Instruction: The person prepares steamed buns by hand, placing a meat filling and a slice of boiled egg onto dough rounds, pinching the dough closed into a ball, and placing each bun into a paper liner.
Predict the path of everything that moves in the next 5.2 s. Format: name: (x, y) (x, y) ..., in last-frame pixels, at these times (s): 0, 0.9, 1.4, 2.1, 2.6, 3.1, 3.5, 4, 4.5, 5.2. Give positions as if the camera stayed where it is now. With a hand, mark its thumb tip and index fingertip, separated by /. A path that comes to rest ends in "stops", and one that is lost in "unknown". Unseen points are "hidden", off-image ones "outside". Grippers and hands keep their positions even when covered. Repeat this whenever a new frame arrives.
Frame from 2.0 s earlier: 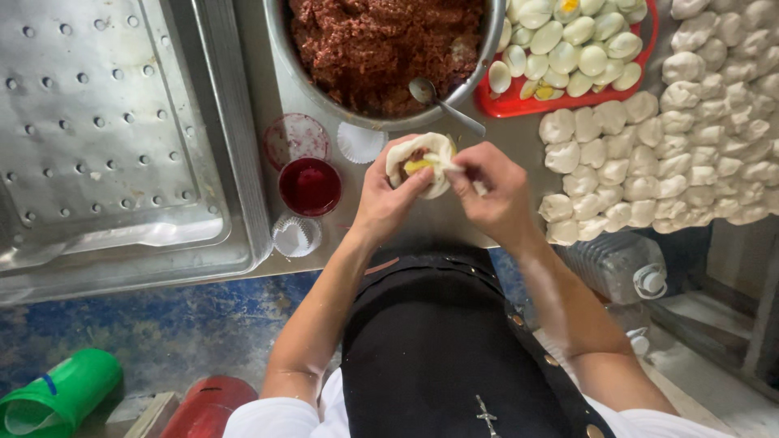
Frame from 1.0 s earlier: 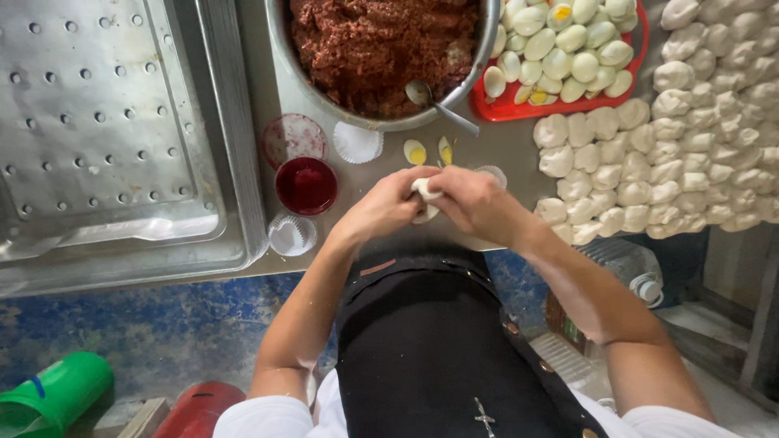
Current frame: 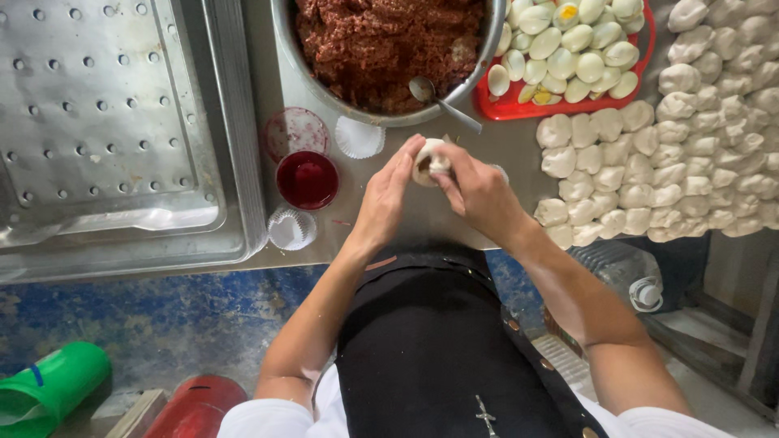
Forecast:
white dough bun: (431, 163) (425, 189) (425, 186) (422, 176) (417, 190) (463, 198) (418, 185) (426, 194) stops
white dough bun: (551, 213) (551, 213) (551, 213) (551, 213) (551, 213) (551, 213) (551, 213) (551, 213) (567, 201) (506, 339)
white paper liner: hidden hidden hidden hidden hidden hidden (394, 177) (423, 191) (424, 184) (424, 184)
stack of white paper liners: (359, 136) (359, 136) (359, 136) (359, 136) (359, 136) (361, 135) (392, 174) (383, 148) stops
left hand: (407, 161)/(421, 141) (392, 196)/(439, 156) (397, 168)/(451, 158) (395, 157)/(435, 151) (393, 170)/(424, 172) (398, 165)/(376, 140) (369, 185)/(385, 184) (354, 173)/(359, 164) (366, 173)/(357, 153) (389, 193)/(443, 143)
right hand: (436, 176)/(442, 153) (449, 197)/(449, 175) (445, 190)/(446, 172) (439, 181)/(444, 169) (432, 212)/(438, 176) (455, 214)/(471, 183) (423, 203)/(422, 173) (416, 214)/(421, 180) (546, 199)/(553, 187) (507, 222)/(493, 141)

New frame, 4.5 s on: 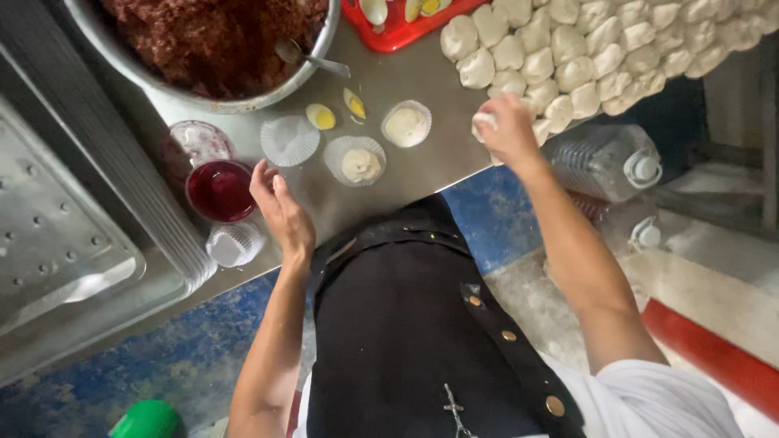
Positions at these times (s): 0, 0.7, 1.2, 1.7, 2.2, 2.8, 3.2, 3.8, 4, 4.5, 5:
white dough bun: (487, 125) (335, 326) (226, 311) (220, 222) (219, 131) (215, 84) (154, 67) (185, 84) (183, 88) (202, 78) (199, 90)
metal spoon: (310, 60) (310, 60) (310, 60) (297, 47) (282, 34) (266, 53) (250, 45) (261, 36) (261, 53) (268, 60) (265, 67)
left hand: (277, 179)/(262, 161) (254, 209)/(296, 129) (161, 211)/(202, 135) (293, 212)/(291, 202) (241, 128)/(252, 116) (209, 87)/(233, 59) (182, 75)/(192, 51) (203, 87)/(210, 61) (189, 95)/(207, 65) (201, 86)/(218, 62) (234, 85)/(220, 66)
right hand: (480, 126)/(481, 111) (361, 199)/(328, 111) (297, 249)/(287, 221) (304, 67)/(324, 37) (325, 59)/(310, 37) (324, 65)/(303, 63) (319, 89)/(291, 60) (302, 62)/(288, 44) (307, 64)/(296, 50) (316, 88)/(300, 65) (309, 96)/(293, 74)

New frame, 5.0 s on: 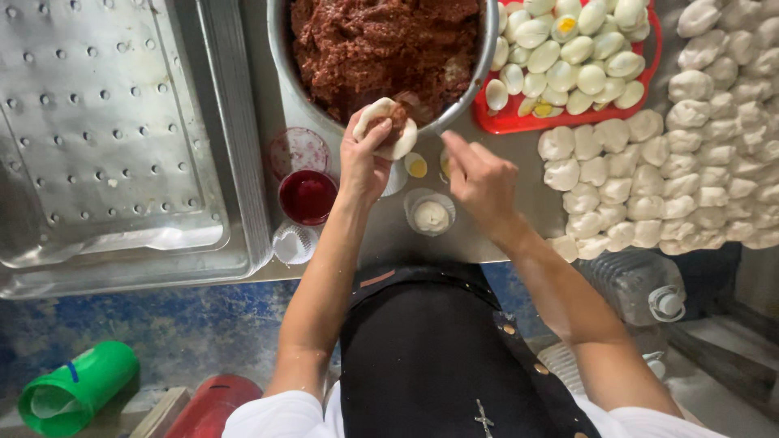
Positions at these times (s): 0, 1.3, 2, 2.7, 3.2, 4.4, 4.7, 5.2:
white dough bun: (387, 129) (383, 137) (395, 142) (387, 141) (387, 132) (421, 152) (421, 162) (426, 174)
metal spoon: (426, 122) (439, 106) stops
boiled egg slice: (444, 167) (444, 159) (436, 138) (391, 138) (387, 132) (418, 147) hidden hidden
left hand: (385, 121)/(380, 103) (363, 127)/(376, 113) (370, 131)/(387, 114) (395, 150)/(382, 112) (389, 148)/(374, 104) (419, 159)/(420, 124) (423, 164)/(430, 134) (419, 186)/(436, 158)
right hand: (446, 153)/(443, 134) (448, 158)/(454, 155) (432, 144)/(441, 127) (414, 161)/(411, 143) (446, 134)/(451, 119) (440, 158)/(445, 131) (436, 169)/(444, 152) (432, 183)/(434, 166)

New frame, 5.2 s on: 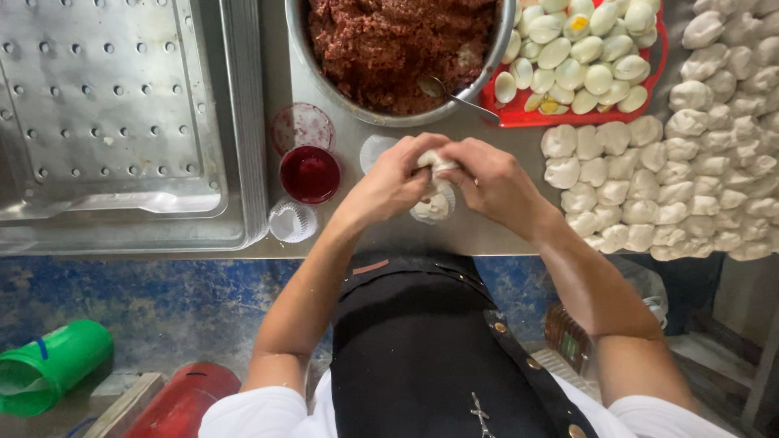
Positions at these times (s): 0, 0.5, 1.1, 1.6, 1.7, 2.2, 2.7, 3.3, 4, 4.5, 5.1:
white dough bun: (436, 163) (434, 142) (438, 150) (427, 167) (432, 169) (428, 154) (424, 165) (400, 200) (367, 186) (516, 151) (525, 162)
white dough bun: (559, 241) (559, 241) (559, 241) (559, 241) (559, 241) (559, 241) (559, 241) (559, 241) (559, 241) (559, 241) (550, 214)
white paper liner: hidden hidden hidden hidden hidden hidden hidden hidden (368, 182) (512, 154) (529, 163)
stack of white paper liners: (377, 155) (377, 155) (377, 155) (377, 155) (377, 155) (377, 155) (377, 155) (377, 155) (372, 155) (402, 153) (402, 153)
left hand: (427, 174)/(447, 148) (409, 139)/(425, 113) (416, 146)/(421, 103) (400, 178)/(430, 140) (402, 178)/(435, 145) (374, 135)/(432, 124) (390, 137)/(437, 145) (371, 181)/(407, 184) (326, 174)/(367, 165) (325, 156)/(338, 146) (382, 169)/(361, 138)
right hand: (442, 172)/(446, 154) (441, 155)/(452, 143) (435, 168)/(440, 139) (442, 177)/(449, 164) (446, 183)/(457, 146) (449, 162)/(456, 148) (438, 169)/(441, 162) (415, 207)/(416, 193) (374, 194)/(364, 170) (501, 155)/(526, 136) (546, 223)/(556, 213)

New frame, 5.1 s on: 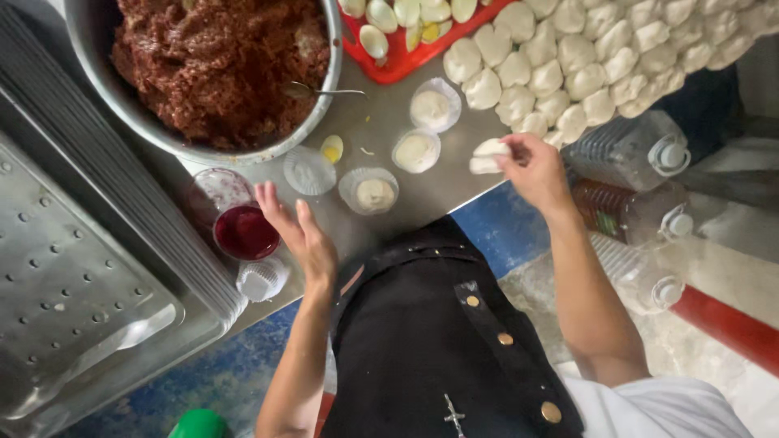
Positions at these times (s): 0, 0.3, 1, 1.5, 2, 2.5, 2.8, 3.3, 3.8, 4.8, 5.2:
white dough bun: (491, 156) (378, 214) (301, 229) (330, 259) (292, 214) (284, 187) (283, 163) (257, 140) (256, 151) (267, 167) (261, 185)
metal spoon: (321, 92) (321, 92) (321, 92) (321, 92) (283, 79) (305, 114) (305, 116) (293, 117) (312, 111) (313, 113) (304, 107)
left hand: (300, 205)/(267, 186) (316, 172)/(351, 132) (241, 174)/(299, 99) (334, 254)/(342, 237) (301, 211)/(291, 194) (287, 183)/(287, 169) (257, 160)/(282, 135) (258, 126)/(256, 112) (261, 138)/(252, 120) (281, 155)/(262, 137) (241, 181)/(255, 157)
right hand: (499, 160)/(504, 145) (393, 197)/(390, 181) (306, 205)/(278, 121) (322, 181)/(322, 167) (328, 89)/(324, 84) (329, 108)/(312, 108) (341, 116)/(325, 117) (344, 144)/(315, 122) (342, 134)/(325, 111) (336, 125)/(320, 102) (359, 163)/(357, 157)

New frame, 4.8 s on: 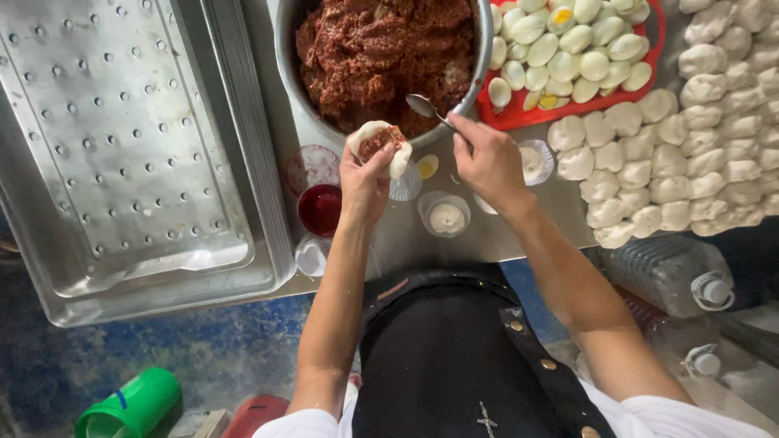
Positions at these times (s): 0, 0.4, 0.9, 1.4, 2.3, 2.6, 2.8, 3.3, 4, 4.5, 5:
white dough bun: (381, 147) (371, 161) (409, 191) (427, 171) (428, 188) (387, 168) (387, 170) (389, 172) (395, 176) (411, 182) (411, 164)
boiled egg slice: (426, 167) (426, 167) (439, 160) (448, 150) (442, 151) (442, 151) (442, 151) (442, 151) (442, 151) (442, 151) hidden
left hand: (389, 143)/(377, 123) (347, 152)/(366, 137) (399, 184)/(410, 173) (415, 163)/(427, 153) (429, 186)/(436, 166) (383, 171)/(385, 148) (383, 171)/(379, 148) (389, 174)/(383, 152) (395, 177)/(389, 157) (413, 187)/(414, 162) (413, 174)/(398, 147)
right hand: (453, 133)/(447, 110) (443, 175)/(443, 169) (437, 167)/(438, 154) (460, 168)/(459, 143) (454, 179)/(449, 170) (480, 159)/(478, 152) (457, 172)/(455, 164) (456, 152)/(456, 141) (448, 152)/(447, 147) (426, 178)/(424, 169) (437, 178)/(446, 170)

